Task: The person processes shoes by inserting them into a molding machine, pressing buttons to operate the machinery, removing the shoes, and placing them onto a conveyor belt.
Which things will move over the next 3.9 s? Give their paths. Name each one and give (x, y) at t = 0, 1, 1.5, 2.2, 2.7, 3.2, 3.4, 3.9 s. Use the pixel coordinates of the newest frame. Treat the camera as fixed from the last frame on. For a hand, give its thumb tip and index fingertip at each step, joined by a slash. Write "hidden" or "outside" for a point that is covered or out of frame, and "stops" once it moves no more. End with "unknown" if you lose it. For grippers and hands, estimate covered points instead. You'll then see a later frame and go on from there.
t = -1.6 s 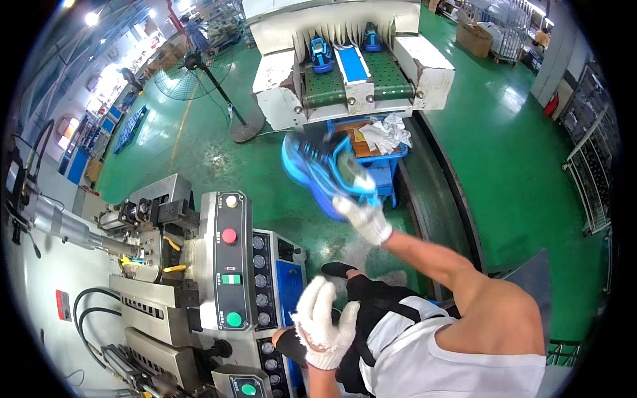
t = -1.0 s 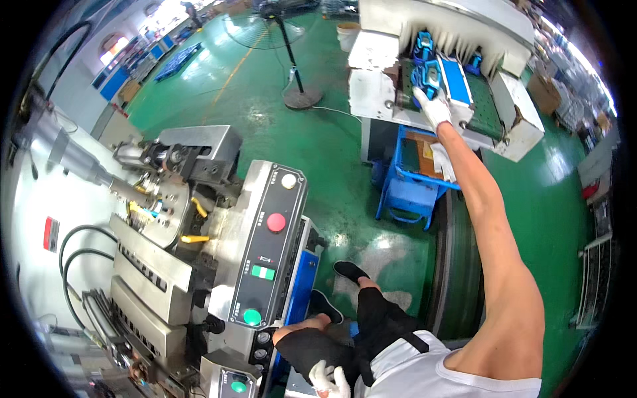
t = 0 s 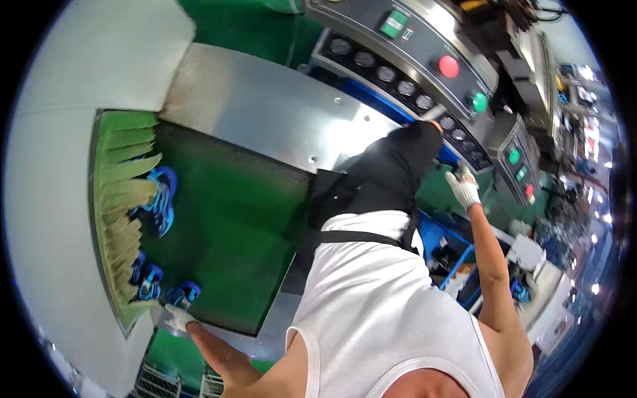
blue and black sneaker: (182, 297) (388, 168) (509, 231) (489, 225) (536, 206) (550, 105) (541, 92) (569, 111)
blue and black sneaker: (566, 121) (566, 121) (566, 121) (537, 89) (562, 190) (456, 157) (457, 154) (453, 164)
left hand: (168, 293)/(168, 308) (290, 165)/(283, 153) (540, 169)/(563, 164) (551, 83)/(549, 78) (552, 164)/(554, 167) (427, 170)/(440, 171) (431, 171)/(443, 171) (424, 162)/(439, 160)
right hand: (454, 176)/(467, 163) (377, 201)/(390, 154) (465, 230)/(456, 214) (451, 232)/(445, 232) (512, 210)/(507, 206) (544, 99)/(542, 101) (535, 88)/(533, 94) (507, 123)/(526, 117)

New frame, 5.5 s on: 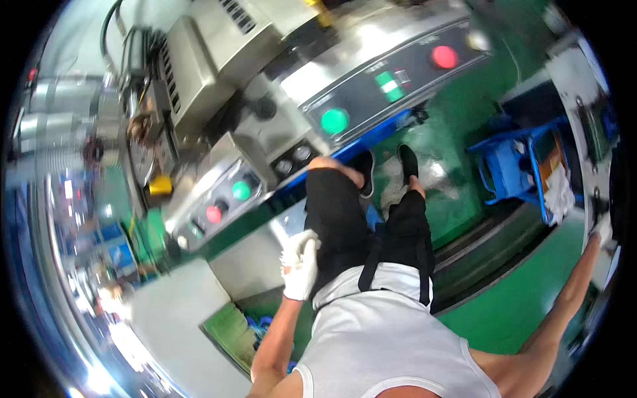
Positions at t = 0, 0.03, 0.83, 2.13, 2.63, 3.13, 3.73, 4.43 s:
blue and black sneaker: hidden hidden (275, 333) (326, 239) (281, 203) (160, 123) (159, 124) (154, 136)
blue and black sneaker: hidden hidden hidden (158, 118) (135, 234) (228, 278) (228, 278) (247, 275)
left hand: (312, 243)/(313, 237) (300, 250)/(301, 244) (270, 337)/(272, 343) (170, 111)/(155, 112) (159, 246)/(142, 245) (255, 281)/(242, 279) (256, 278)/(242, 278) (215, 266)/(223, 265)
right hand: (611, 204)/(607, 208) (603, 204)/(600, 211) (420, 175)/(424, 148) (339, 272)/(332, 226) (277, 241)/(278, 199) (147, 129)/(149, 120) (155, 146)/(158, 124) (275, 270)/(255, 233)

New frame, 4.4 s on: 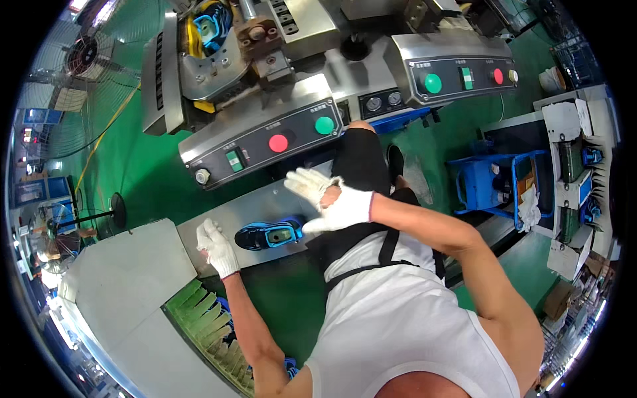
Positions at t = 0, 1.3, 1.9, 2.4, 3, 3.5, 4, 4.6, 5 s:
blue and black sneaker: (270, 234) (473, 209) (582, 160) (590, 155) stops
blue and black sneaker: hidden hidden hidden hidden (284, 372) (307, 371) (280, 308) (443, 164) (476, 169)
left hand: (208, 224)/(215, 226) (459, 170)/(461, 159) (415, 196)/(416, 176) (394, 193)/(395, 174) (275, 358)/(272, 367) (296, 381)/(303, 387) (278, 318)/(274, 321) (454, 128)/(475, 90) outside
right hand: (309, 228)/(292, 180) (450, 230)/(455, 193) (577, 149)/(579, 170) (525, 159)/(535, 162) (413, 142)/(405, 114) (420, 138)/(413, 113) (367, 225)/(351, 193) (442, 191)/(442, 165) (476, 191)/(468, 176)

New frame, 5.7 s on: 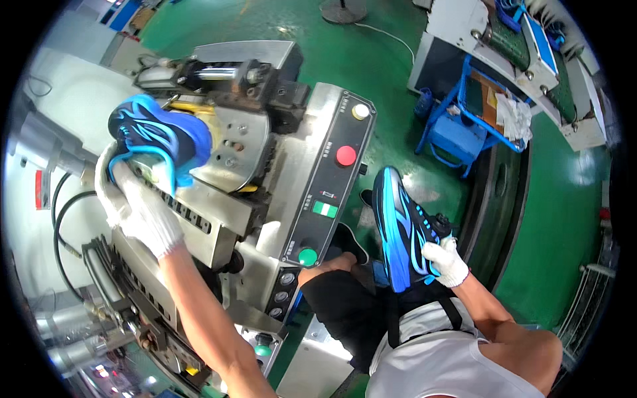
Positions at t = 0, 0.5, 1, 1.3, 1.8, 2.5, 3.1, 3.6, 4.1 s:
blue and black sneaker: (159, 139) (341, 342) (333, 333) (337, 341) (356, 342) (582, 162) (562, 73) (573, 71) (573, 71)
blue and black sneaker: (410, 231) (171, 135) (181, 136) (165, 151) stops
left hand: (118, 167)/(115, 153) (344, 351)/(346, 344) (351, 354)/(357, 346) (351, 348)/(353, 343) (350, 333)/(350, 327) (503, 293)/(528, 282) (394, 308)/(384, 295) (348, 351)/(342, 348) outside
right hand: (418, 251)/(415, 226) (179, 139)/(212, 110) (187, 143)/(196, 124) (195, 229)/(174, 187) (321, 294)/(302, 254) (552, 192)/(557, 174) (553, 82)/(560, 87) (399, 236)/(396, 214) (415, 213)/(412, 194)

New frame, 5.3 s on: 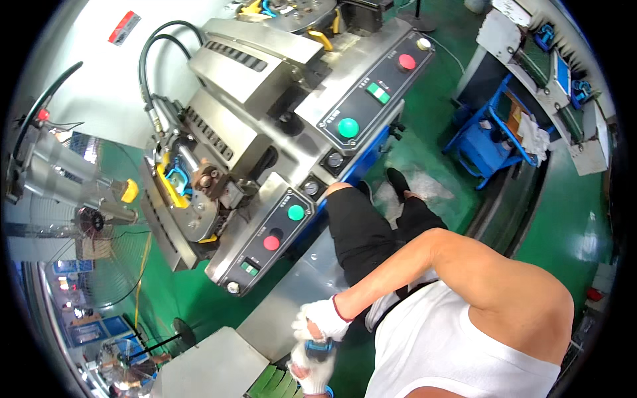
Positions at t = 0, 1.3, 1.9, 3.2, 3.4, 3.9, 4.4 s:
blue and black sneaker: (177, 177) (156, 236) (299, 326) (298, 330) (299, 330) (383, 215) (544, 66)
blue and black sneaker: (318, 353) (358, 226) (156, 214) (167, 195) stops
left hand: (333, 347)/(313, 343) (153, 255)/(137, 259) (316, 336)/(299, 340) (307, 338)/(294, 337) (305, 334)/(291, 335) (385, 237)/(359, 214) (483, 212)/(485, 175)
right hand: (327, 338)/(302, 332) (381, 254)/(373, 239) (162, 206)/(162, 201) (288, 263)/(256, 237) (310, 242)/(285, 222) (394, 274)/(395, 223) (533, 68)/(550, 79)

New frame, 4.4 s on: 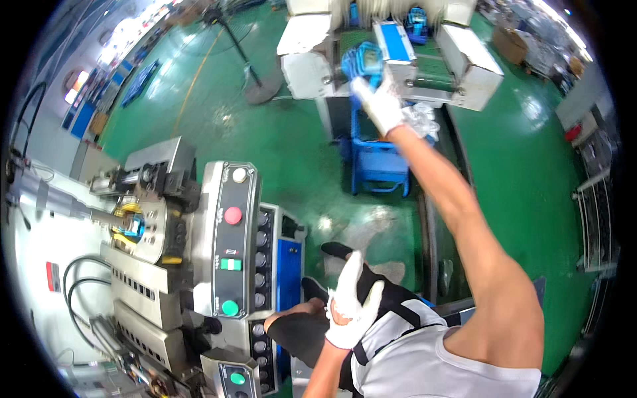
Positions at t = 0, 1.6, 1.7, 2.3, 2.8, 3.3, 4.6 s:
blue and black sneaker: (363, 68) hidden hidden (351, 32) stops
blue and black sneaker: (132, 225) (132, 225) (132, 225) (132, 225) (132, 225) (147, 234) (296, 366)
blue and black sneaker: hidden outside outside outside (310, 326) (323, 267) (148, 234)
left hand: (374, 286)/(353, 259) outside outside outside (187, 326)/(162, 315) (133, 228)/(131, 223) (314, 379)/(308, 371)
right hand: (352, 84)/(382, 68) (311, 278)/(292, 263) (310, 282)/(291, 268) outside (328, 312)/(319, 295) (344, 265)/(331, 257) (150, 234)/(152, 219)

